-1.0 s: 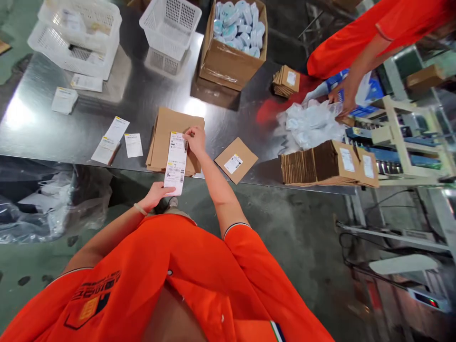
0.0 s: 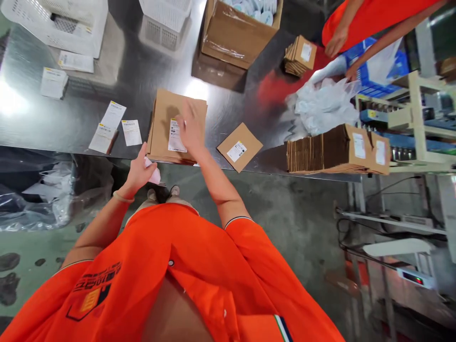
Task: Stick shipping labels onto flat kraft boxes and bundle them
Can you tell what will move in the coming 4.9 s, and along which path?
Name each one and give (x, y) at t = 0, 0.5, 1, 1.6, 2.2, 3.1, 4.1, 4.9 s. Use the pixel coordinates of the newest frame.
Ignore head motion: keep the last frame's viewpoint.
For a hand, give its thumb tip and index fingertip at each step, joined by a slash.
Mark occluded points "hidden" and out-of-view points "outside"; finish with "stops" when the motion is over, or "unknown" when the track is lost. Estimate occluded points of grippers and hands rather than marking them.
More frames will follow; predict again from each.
flat kraft box: (179, 125) (184, 127) (186, 126) (246, 141) (239, 148) (239, 148) hidden hidden
flat kraft box: hidden hidden hidden (175, 128) (175, 128) (175, 128) (238, 149) (243, 149)
strip of shipping labels: (152, 172) (163, 167) (164, 173) (164, 180) (163, 184) (174, 179) (165, 175) (169, 181)
white shipping label: (177, 136) (185, 135) (187, 134) (242, 145) (235, 152) (235, 152) hidden hidden
white shipping label: hidden hidden hidden hidden hidden (177, 137) (234, 152) (233, 152)
left hand: (155, 166)/(148, 148) (169, 163)/(161, 144) (168, 166)/(159, 145) (166, 185)/(167, 171) (168, 189)/(163, 173) (174, 187)/(171, 187) (170, 185)/(168, 172) (170, 175)/(166, 166)
right hand: (172, 119)/(175, 107) (204, 138)/(207, 142) (205, 140)/(207, 140) (247, 148)/(252, 149) (163, 176)/(168, 176) (182, 122)/(184, 113) (205, 161)/(207, 156) (167, 168)/(168, 166)

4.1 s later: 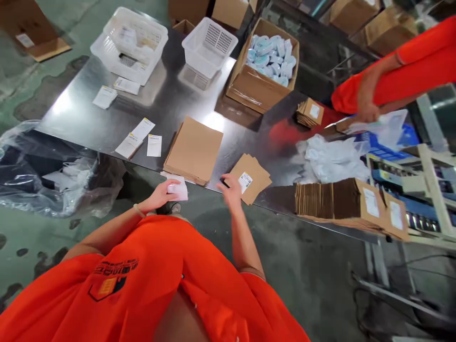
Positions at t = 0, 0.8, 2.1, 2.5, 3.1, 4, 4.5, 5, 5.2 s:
flat kraft box: (195, 150) (195, 150) (195, 150) (231, 158) (255, 181) (255, 181) (255, 181) (255, 181) hidden
flat kraft box: hidden hidden hidden (193, 150) (193, 150) (193, 150) (193, 150) (223, 158) (250, 174)
strip of shipping labels: (176, 188) (178, 195) (172, 186) (178, 188) (169, 192) (179, 186) (164, 191) (180, 192) (178, 191)
white shipping label: hidden hidden (192, 154) (226, 165) (247, 183) (247, 183) (247, 183) (247, 183) hidden
white shipping label: hidden hidden hidden hidden hidden (192, 160) (196, 152) (222, 165) (246, 179)
left hand: (179, 198)/(179, 186) (181, 189)/(178, 179) (168, 174)/(167, 165) (181, 184)/(182, 177) (164, 175)/(162, 176) (180, 196)/(179, 190) (165, 189)/(164, 188) (181, 183)/(183, 175) (179, 194)/(179, 185)
right hand: (215, 183)/(217, 180) (179, 182)/(180, 180) (196, 150)/(203, 142) (242, 174)/(238, 173) (173, 193)/(175, 191) (202, 151)/(201, 153) (180, 151)/(188, 140) (240, 174)/(235, 173) (245, 179)/(249, 179)

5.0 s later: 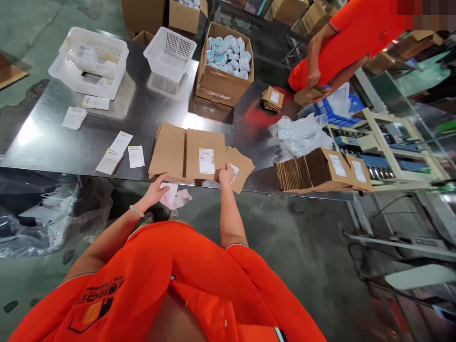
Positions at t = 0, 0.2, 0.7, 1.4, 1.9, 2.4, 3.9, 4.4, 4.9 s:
flat kraft box: (205, 155) (232, 164) (232, 169) (232, 169) (232, 169) (232, 169) hidden hidden hidden
flat kraft box: (168, 150) (168, 150) (168, 150) (168, 150) (168, 150) (209, 157) (230, 168) stops
strip of shipping labels: (171, 196) (169, 196) (165, 200) (170, 190) hidden hidden (173, 195) (170, 189) (159, 199)
white shipping label: (207, 161) (231, 170) (228, 175) (228, 175) (228, 175) hidden hidden hidden hidden
white shipping label: hidden hidden hidden (176, 164) (179, 156) (211, 164) (226, 172) stops
left hand: (170, 187)/(171, 179) (170, 199)/(169, 190) (160, 187)/(158, 182) (173, 199)/(172, 194) unknown
right hand: (224, 166)/(221, 166) (230, 170)/(234, 169) (166, 188)/(169, 186) (182, 156)/(182, 158) (166, 156)/(173, 145) (227, 169)/(224, 168) (171, 185)/(172, 184) (184, 153)/(183, 154) (175, 157)/(180, 148)

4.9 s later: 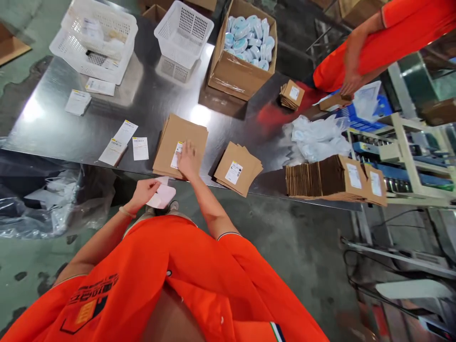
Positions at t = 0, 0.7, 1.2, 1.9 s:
flat kraft box: (181, 147) (241, 169) stops
strip of shipping labels: (161, 195) (175, 187) (169, 199) (175, 188)
white shipping label: (178, 156) (237, 171) stops
left hand: (160, 183)/(160, 184) (174, 187)/(169, 179) (164, 184)/(167, 180) (175, 189)/(172, 183)
right hand: (181, 153)/(187, 142) (212, 176)/(219, 168) (168, 185)/(170, 183) (177, 176)/(177, 178)

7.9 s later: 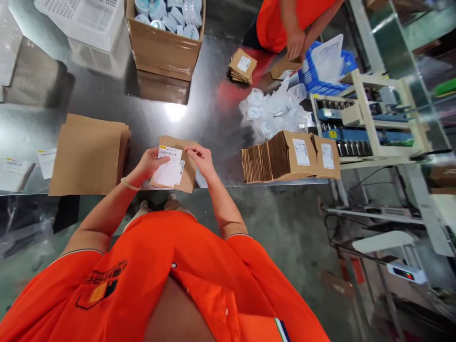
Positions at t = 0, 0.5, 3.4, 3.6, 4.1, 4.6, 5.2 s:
stack of labeled kraft boxes: (175, 163) (175, 163) (217, 163) (219, 163) (218, 157) stops
white paper slip: (168, 165) (162, 168) (236, 147) stops
white paper slip: (47, 162) (47, 162) (47, 162) (47, 162) (60, 160) outside outside
left hand: (173, 160)/(171, 156) (170, 163)/(168, 160) (215, 170)/(210, 157) (159, 152)/(161, 146) (65, 160)/(54, 160) outside outside
right hand: (186, 149)/(184, 151) (176, 153)/(178, 157) (226, 168)/(230, 166) (235, 162)/(241, 160) (96, 142)/(101, 142) outside outside

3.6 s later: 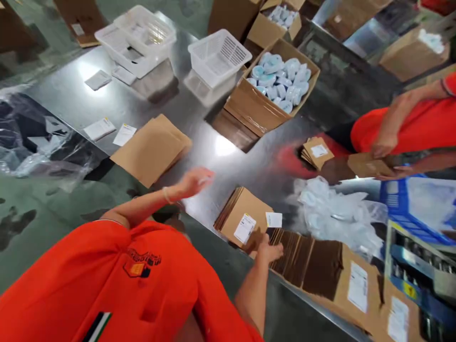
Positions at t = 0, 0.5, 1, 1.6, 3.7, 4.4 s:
white paper slip: (125, 135) (128, 133) (96, 110) (94, 112) hidden hidden
strip of shipping labels: hidden hidden (93, 117) (81, 113) (101, 144) (114, 187)
left hand: (203, 177)/(207, 173) (132, 135)/(126, 131) (89, 116)/(88, 112) (76, 108)/(83, 115) (88, 153)/(92, 158) (116, 183)/(120, 185)
right hand: (261, 231)/(269, 235) (164, 140)/(166, 141) (104, 82)/(105, 88) (135, 35)/(136, 34) (119, 126)/(125, 134) (182, 174)/(188, 171)

